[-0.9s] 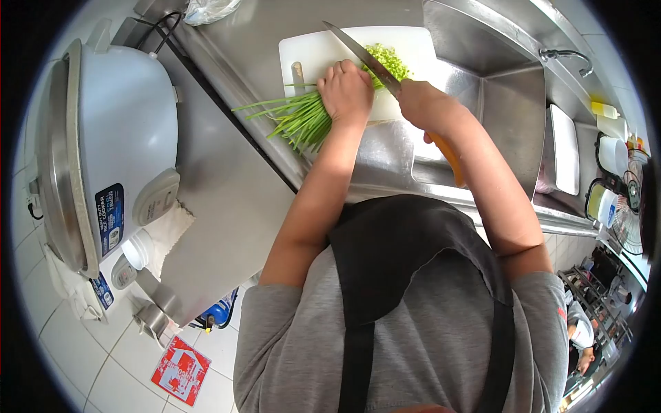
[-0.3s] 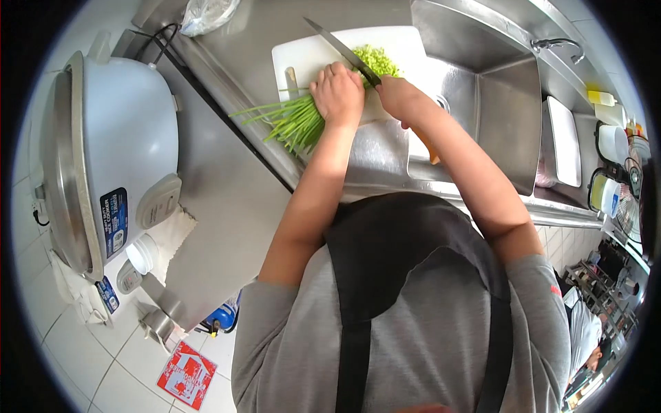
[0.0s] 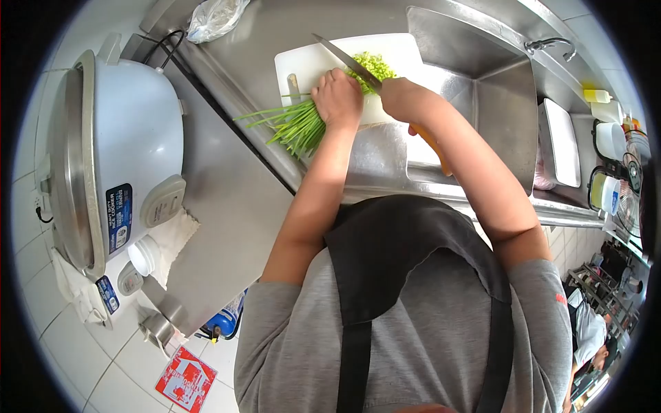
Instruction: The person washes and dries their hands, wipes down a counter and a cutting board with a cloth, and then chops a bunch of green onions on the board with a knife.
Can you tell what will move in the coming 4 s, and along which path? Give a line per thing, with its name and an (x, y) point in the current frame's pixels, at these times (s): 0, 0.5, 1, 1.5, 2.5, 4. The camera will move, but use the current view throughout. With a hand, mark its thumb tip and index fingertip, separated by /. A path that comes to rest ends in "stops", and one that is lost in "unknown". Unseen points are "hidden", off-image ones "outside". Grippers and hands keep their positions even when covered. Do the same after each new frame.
right hand: (398, 101)/(394, 107) (397, 106)/(393, 112) (382, 104)/(383, 101) (392, 112)/(387, 93) (392, 98)/(394, 96) (390, 105)/(393, 109)

